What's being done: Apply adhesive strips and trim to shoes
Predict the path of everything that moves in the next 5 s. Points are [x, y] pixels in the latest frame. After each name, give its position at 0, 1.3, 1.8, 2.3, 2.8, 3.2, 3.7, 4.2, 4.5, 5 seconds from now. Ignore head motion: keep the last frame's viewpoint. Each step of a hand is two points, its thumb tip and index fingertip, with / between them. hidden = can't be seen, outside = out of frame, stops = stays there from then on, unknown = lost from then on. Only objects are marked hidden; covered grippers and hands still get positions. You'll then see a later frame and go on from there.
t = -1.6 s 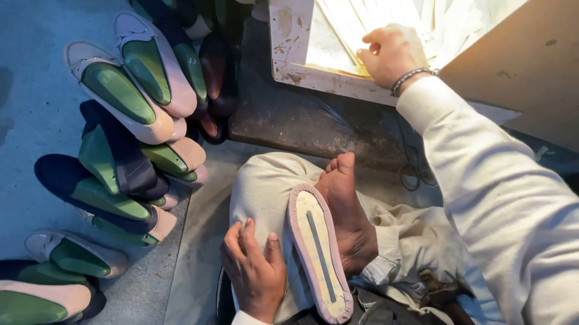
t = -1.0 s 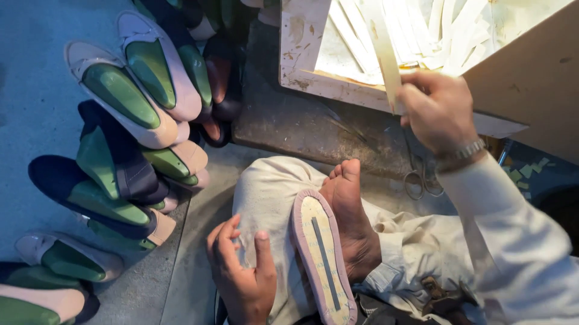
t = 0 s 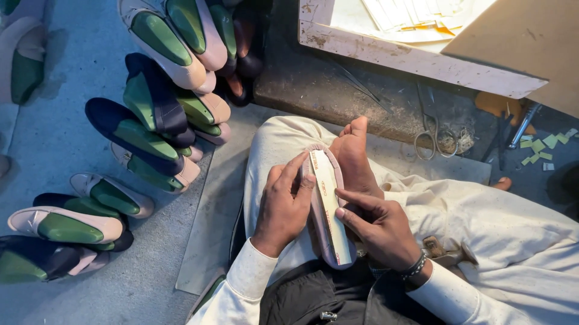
pink loafer on green last: [327, 208] [320, 195] [322, 197] [320, 199] [312, 194] [315, 199] [311, 183] [319, 196] [328, 194] [341, 184]
cream adhesive strip with small red print: [330, 208] [325, 200] [327, 200] [325, 201] [322, 202] [326, 201] [320, 183] [329, 199] [337, 196] [327, 186]
wooden-handled hammer: [448, 259] [448, 259] [450, 265] [406, 233] [353, 183] [350, 148] [361, 214] [336, 131] [412, 242] [461, 290]
left hand: [310, 178]/[306, 152] [322, 207]/[318, 153] [321, 211]/[318, 150] [319, 209]/[318, 151] [313, 209]/[315, 159] [325, 206]/[298, 149] [301, 174]/[293, 154] [300, 173]/[300, 154] [353, 208]/[304, 157] [340, 210]/[353, 194]
right hand: [340, 213]/[337, 192] [331, 210]/[336, 190] [442, 284]/[443, 242] [398, 242]/[395, 209] [324, 183]/[322, 168] [332, 155]/[334, 137] [332, 216]/[335, 201] [315, 157]/[324, 143] [389, 246]/[393, 224] [424, 144]/[439, 123]

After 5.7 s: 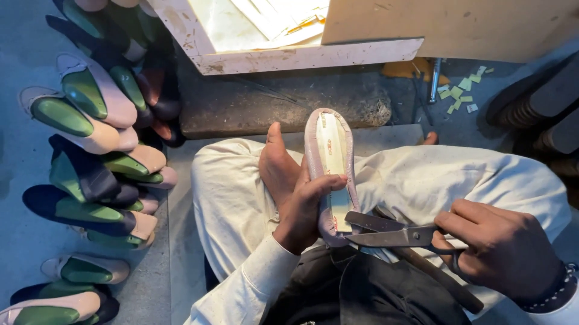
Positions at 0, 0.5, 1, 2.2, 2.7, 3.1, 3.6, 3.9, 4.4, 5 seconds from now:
pink loafer on green last: [331, 176] [335, 184] [336, 187] [277, 220] [267, 229] [264, 223] [263, 223] [253, 230] [66, 313] [37, 276]
cream adhesive strip with small red print: [335, 172] [339, 177] [341, 176] [281, 216] [273, 223] [270, 218] [271, 218] [260, 223] hidden hidden
wooden-handled hammer: [425, 266] [425, 266] [425, 266] [405, 243] [325, 256] [342, 252] [351, 225] [394, 235] [380, 219] [380, 219]
metal scissors: [416, 237] [414, 239] [417, 233] [365, 125] stops
left hand: [339, 180]/[331, 144] [346, 189]/[338, 154] [350, 186]/[334, 153] [275, 218]/[290, 211] [262, 224]/[276, 208] [263, 224]/[279, 216] [260, 225]/[262, 209] [245, 233]/[252, 213] [115, 294]/outside [79, 249]/[24, 275]
right hand: [450, 227]/[447, 232] [445, 234]/[447, 237] [437, 225]/[425, 207] [402, 260]/[396, 210] [313, 271]/[301, 257] [326, 273]/[318, 256] [327, 257]/[315, 232] [376, 234]/[363, 200] [244, 152]/[258, 167] [246, 148]/[255, 161]

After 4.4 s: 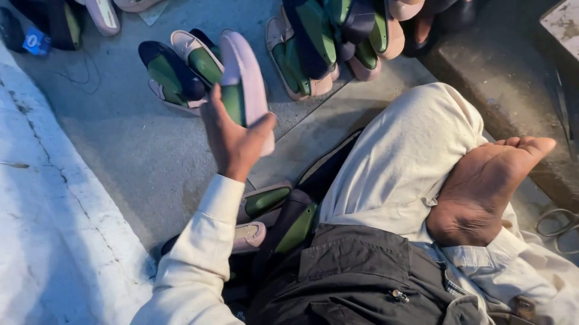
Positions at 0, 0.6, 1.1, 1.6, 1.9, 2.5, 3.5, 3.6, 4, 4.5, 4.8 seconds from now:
pink loafer on green last: [242, 90] [214, 37] [227, 57] stops
navy shoe on green last: [327, 167] [327, 167] [337, 157] [449, 223] [447, 207] [451, 203] [465, 207] [463, 207] [464, 208] [470, 209] [473, 215]
thin metal shank: hidden hidden hidden hidden hidden [566, 124] [478, 210] [480, 209] [483, 208] [495, 206] [498, 213]
left hand: [272, 114]/[218, 85] [245, 49]/[208, 27] [324, 179]/[324, 150] [398, 186]/[429, 151] [450, 257]/[401, 183] [438, 251]/[416, 179] [429, 239]/[423, 201] [434, 251]/[422, 200] [436, 258]/[423, 202] [440, 257]/[426, 202] [443, 253]/[420, 201]
right hand: [532, 141]/[507, 161] [523, 137]/[504, 152] [529, 180]/[520, 185] [406, 305]/[491, 227] [428, 285]/[440, 281] [564, 156]/[562, 154] [479, 181]/[478, 179] [477, 179]/[476, 178] [473, 177]/[475, 175] [480, 176]/[482, 171] [536, 169]/[532, 165]

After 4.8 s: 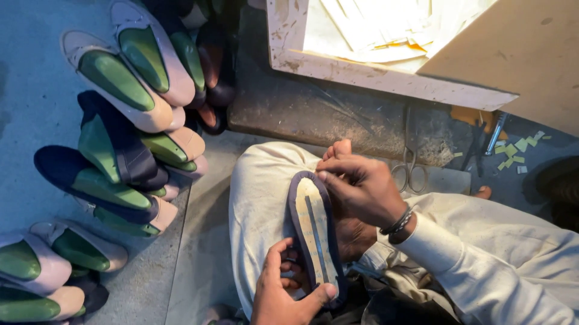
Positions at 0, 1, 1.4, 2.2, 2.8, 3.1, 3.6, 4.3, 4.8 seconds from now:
navy shoe on green last: [316, 238] [312, 225] [312, 225] [312, 225] [312, 225] [312, 225] [312, 225] [321, 229] [321, 226]
thin metal shank: [317, 239] [311, 225] [311, 225] [311, 225] [311, 225] [311, 225] [311, 225] hidden hidden
cream adhesive strip with large red print: hidden hidden hidden [447, 72] [361, 123] [347, 237] [340, 240] [326, 232] [325, 227]
left hand: [328, 278]/[292, 240] [273, 200]/[259, 192] [272, 203]/[259, 194] [275, 203]/[263, 194] [305, 216]/[292, 187] [345, 235]/[344, 229] [301, 209]/[297, 192] [315, 198]/[312, 175] [314, 194]/[310, 172]
right hand: [323, 173]/[321, 170] [351, 52]/[355, 54] [432, 23]/[420, 19] [431, 65]/[443, 58] [419, 147]/[402, 132] [383, 224]/[393, 187] [347, 244]/[344, 219] [331, 236]/[331, 214] [329, 232]/[327, 212]

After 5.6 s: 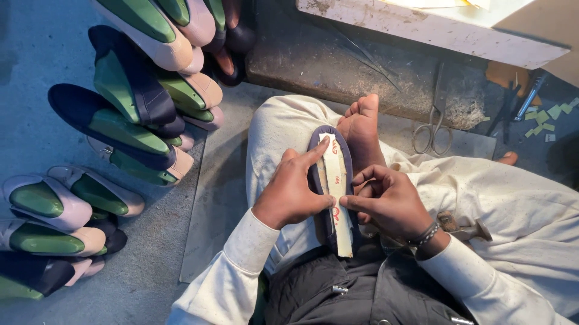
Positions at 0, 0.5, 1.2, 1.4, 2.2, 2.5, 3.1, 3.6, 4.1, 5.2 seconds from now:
wooden-handled hammer: [461, 235] [470, 246] [399, 207] [386, 183] [399, 210] [376, 183] [363, 162] [485, 230] [452, 249] [452, 249]
metal scissors: [434, 117] [434, 117] [434, 117] [434, 117] [434, 117] [434, 117] [434, 117] [434, 117] [434, 117] [509, 246]
navy shoe on green last: [332, 190] [338, 190] [331, 184] [327, 182] [335, 181] [328, 179] [325, 176] [339, 194] [332, 197] [407, 185]
cream adhesive strip with large red print: [336, 195] [336, 192] [333, 189] [329, 190] [341, 185] [333, 182] [331, 181] [327, 197] [314, 192] [388, 174]
left hand: [334, 200]/[328, 137] [330, 197]/[327, 133] [335, 202]/[322, 133] [329, 196]/[318, 132] [329, 170]/[304, 145] [310, 168]/[301, 145] [308, 164]/[303, 145] [332, 175]/[320, 154] [312, 207]/[336, 182] [400, 190]/[367, 159]
right hand: [342, 201]/[353, 187] [456, 263]/[457, 217] [352, 209]/[345, 186] [341, 184]/[336, 164] [356, 214]/[366, 185] [337, 183]/[342, 162] [337, 188]/[343, 159] [459, 225]/[463, 185] [420, 119]/[441, 103] [475, 226]/[472, 218]

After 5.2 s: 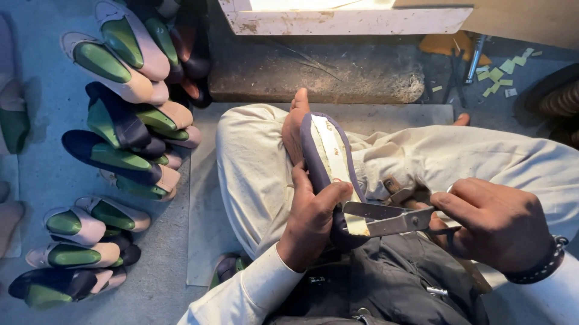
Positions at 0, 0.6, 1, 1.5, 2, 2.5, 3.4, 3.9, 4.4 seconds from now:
wooden-handled hammer: [434, 237] [434, 237] [434, 237] [434, 237] [434, 237] [422, 208] [334, 218] [342, 195] [338, 200]
metal scissors: [412, 220] [460, 184] [398, 104] [374, 102] [362, 108] stops
navy shoe on green last: [332, 179] [337, 178] [286, 192] [275, 211] [281, 202] [281, 200] [283, 202] [282, 197] [284, 201]
cream adhesive strip with large red print: [337, 172] [339, 167] [288, 185] [277, 206] [282, 198] stops
left hand: [344, 184]/[322, 160] [344, 182]/[321, 159] [286, 204]/[293, 194] [278, 222]/[287, 220] [283, 213]/[290, 214] [278, 204]/[291, 201] [266, 198]/[284, 187] [269, 203]/[290, 193] [272, 204]/[291, 193]
right hand: [437, 209]/[437, 202] [440, 187]/[461, 189] [392, 122]/[408, 126] [362, 75]/[373, 80] [489, 111]/[504, 107] [408, 215]/[415, 194] [311, 231]/[317, 228] [302, 223]/[317, 228] [325, 221]/[328, 212]

